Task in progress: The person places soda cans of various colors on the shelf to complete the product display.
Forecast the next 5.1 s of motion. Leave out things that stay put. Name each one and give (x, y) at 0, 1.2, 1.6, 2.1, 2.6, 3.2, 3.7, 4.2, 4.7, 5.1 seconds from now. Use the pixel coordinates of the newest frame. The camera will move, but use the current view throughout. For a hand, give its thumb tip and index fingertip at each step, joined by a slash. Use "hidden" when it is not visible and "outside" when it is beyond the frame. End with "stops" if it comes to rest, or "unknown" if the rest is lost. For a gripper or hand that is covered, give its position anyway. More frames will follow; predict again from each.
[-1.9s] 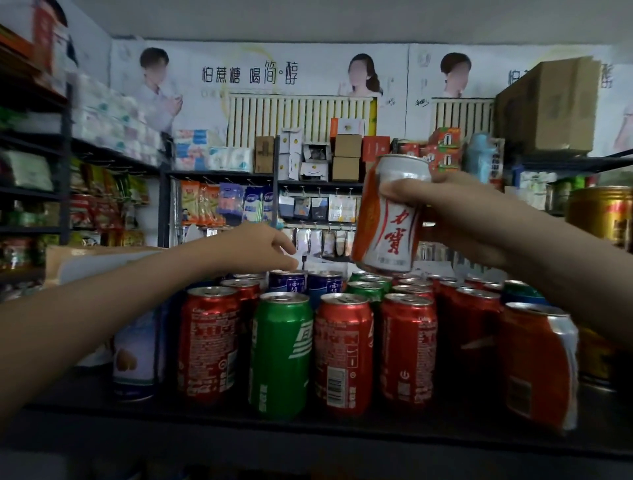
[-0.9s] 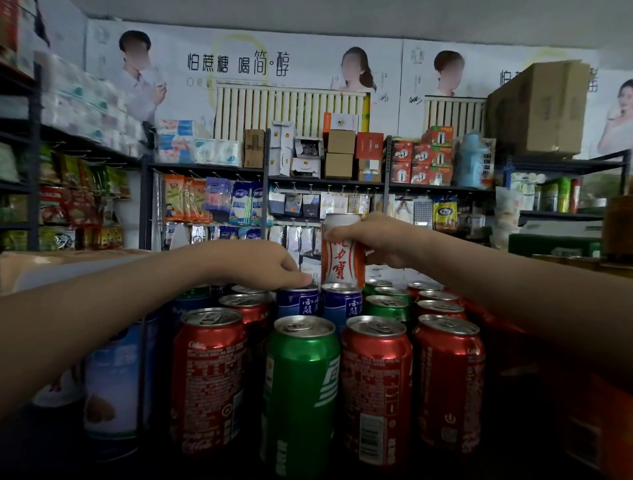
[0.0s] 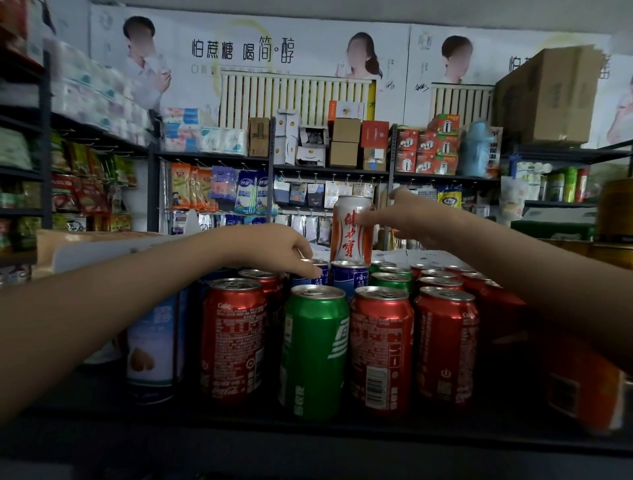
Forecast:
blue almond drink can: (310, 275) (300, 192) (229, 160) (40, 195) (11, 302) (95, 332) (117, 335) stops
white and orange Jianlibao can: (104, 350) (104, 350) (104, 350) (104, 350) (104, 350) (104, 350) (71, 319) (76, 316) outside (48, 327)
left hand: (326, 270)/(315, 259) (325, 134)/(317, 124) (214, 137)/(231, 134) (92, 238)/(112, 179) (44, 331)/(74, 288) (127, 354)/(129, 309) (77, 291)/(79, 246) (109, 304)/(76, 270) outside (88, 346)/(88, 211)
right hand: (350, 222)/(375, 208) (275, 212)/(284, 185) (210, 173)/(210, 167) (50, 179)/(60, 205) (80, 264)/(138, 227) (141, 309)/(173, 254) (116, 312)/(131, 243) (116, 320)/(128, 251) (76, 300)/(110, 226) (102, 351)/(139, 228)

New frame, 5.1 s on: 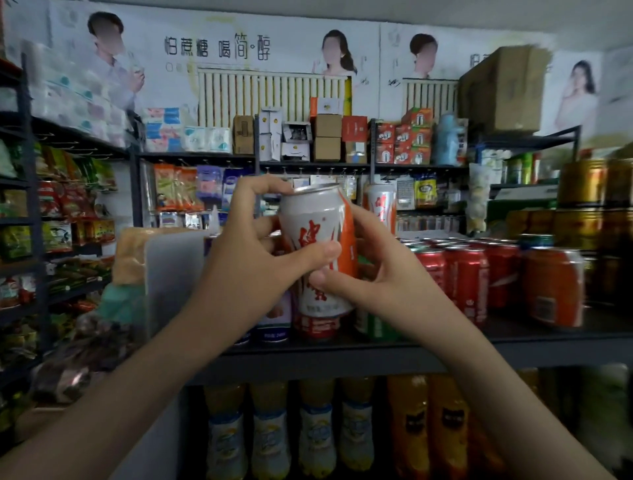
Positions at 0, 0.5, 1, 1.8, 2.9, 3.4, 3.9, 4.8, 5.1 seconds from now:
white and orange Jianlibao can: (318, 249) (513, 264) (528, 235) (517, 297) (515, 288) (530, 282) stops
green Sprite can: (376, 325) (376, 325) (386, 297) (380, 280) (384, 289) (412, 318) (451, 338) (442, 199) (418, 213)
left hand: (340, 257)/(299, 192) (544, 248)/(509, 190) (411, 280)/(403, 238) (408, 304)/(391, 258) (414, 307)/(366, 275) (444, 340)/(414, 301) (467, 366)/(449, 312) (425, 225)/(402, 213) (438, 232)/(425, 230)
right hand: (309, 275)/(320, 202) (518, 289)/(513, 217) (539, 248)/(526, 206) (496, 304)/(522, 260) (506, 299)/(544, 264) (451, 314)/(433, 277) (459, 335)/(431, 294) (430, 190)/(432, 185) (405, 204)/(409, 201)

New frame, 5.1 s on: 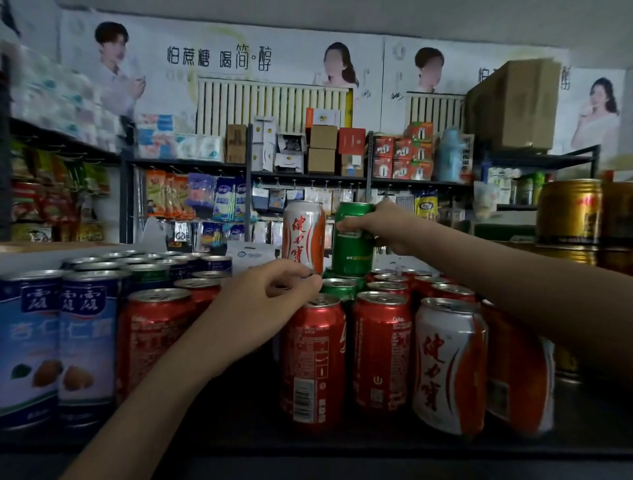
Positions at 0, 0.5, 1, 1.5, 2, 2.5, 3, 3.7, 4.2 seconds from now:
red Coca-Cola can: (313, 360) (319, 361) (316, 361) (314, 365) (315, 370) (309, 442) outside outside outside
left hand: (327, 276)/(327, 269) (359, 330)/(353, 298) (354, 347)/(330, 288) (353, 352)/(328, 303) (350, 365)/(323, 316) (333, 418)/(325, 373) outside outside outside
right hand: (334, 228)/(349, 224) (341, 231)/(349, 229) (336, 234)/(345, 229) (338, 241)/(345, 234) (360, 236)/(379, 216) (339, 404)/(329, 298) outside outside outside/(65, 428)

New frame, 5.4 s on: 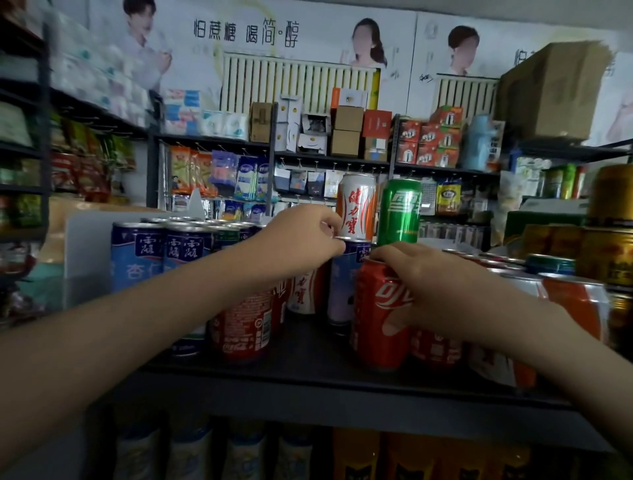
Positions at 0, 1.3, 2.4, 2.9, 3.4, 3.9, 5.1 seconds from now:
blue almond drink can: (346, 282) (329, 233) (29, 245) (110, 269) (198, 285) (253, 300) (253, 301)
red Coca-Cola can: (242, 322) (242, 322) (242, 322) (245, 304) (309, 309) (318, 312) (326, 308)
left hand: (346, 242)/(349, 226) (360, 182)/(326, 179) outside (55, 242)/(69, 223) (175, 269)/(176, 240) (259, 279)/(240, 250) (256, 204)/(272, 197)
right hand: (373, 327)/(356, 250) (356, 297)/(364, 205) (206, 259)/(245, 211) (219, 289)/(270, 239) (283, 295)/(317, 241) (306, 306)/(309, 249) (293, 236)/(276, 216)

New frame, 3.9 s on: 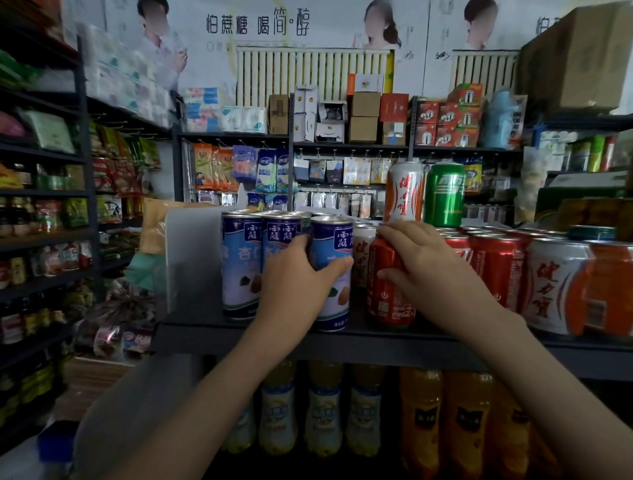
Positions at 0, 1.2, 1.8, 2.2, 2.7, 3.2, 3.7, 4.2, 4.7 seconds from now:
blue almond drink can: (330, 274) (331, 275) (331, 275) (331, 275) (330, 273) (321, 269) stops
red Coca-Cola can with trophy logo: (344, 267) (344, 267) (331, 224) (331, 224) (364, 250) (363, 254) (336, 179) (290, 129) (263, 148)
left hand: (350, 253)/(325, 231) (325, 194)/(335, 187) (319, 217)/(331, 216) (344, 182)/(342, 195) (344, 220)/(349, 219) (338, 217)/(341, 218) (355, 178)/(345, 164) (294, 125)/(287, 124) (268, 144)/(267, 138)
right hand: (382, 276)/(381, 229) (358, 219)/(339, 203) (352, 247)/(314, 227) (342, 247)/(318, 231) (368, 234)/(363, 225) (369, 235)/(364, 223) (340, 156)/(341, 151) (331, 215)/(333, 214) (325, 228)/(329, 231)

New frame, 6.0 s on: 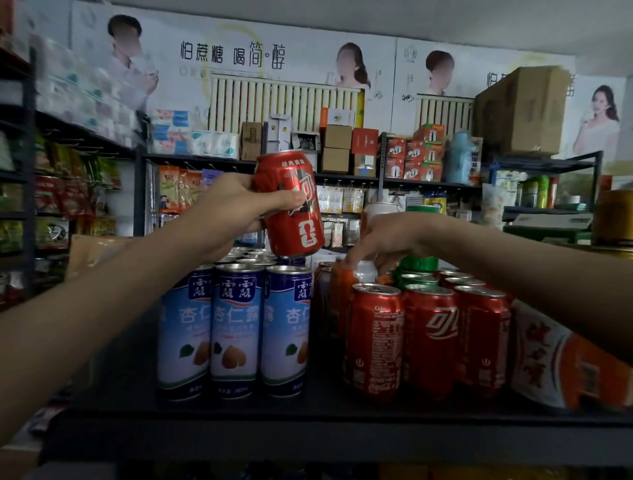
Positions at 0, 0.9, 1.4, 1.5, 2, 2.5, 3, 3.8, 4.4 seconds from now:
red Coca-Cola can with trophy logo: (290, 204) (325, 204) (403, 435) outside outside outside outside (471, 243) (474, 243)
white and orange Jianlibao can: (349, 295) (341, 315) hidden hidden hidden hidden hidden hidden hidden
left hand: (305, 202)/(296, 187) (339, 208)/(331, 181) outside/(427, 379) outside/(469, 447) outside outside (574, 321)/(533, 274) (485, 305)/(458, 277) (476, 304)/(451, 278)
right hand: (345, 268)/(353, 266) (333, 191)/(323, 188) (404, 399)/(387, 367) (446, 476)/(411, 424) outside outside outside (460, 225)/(457, 223) (461, 233)/(462, 228)

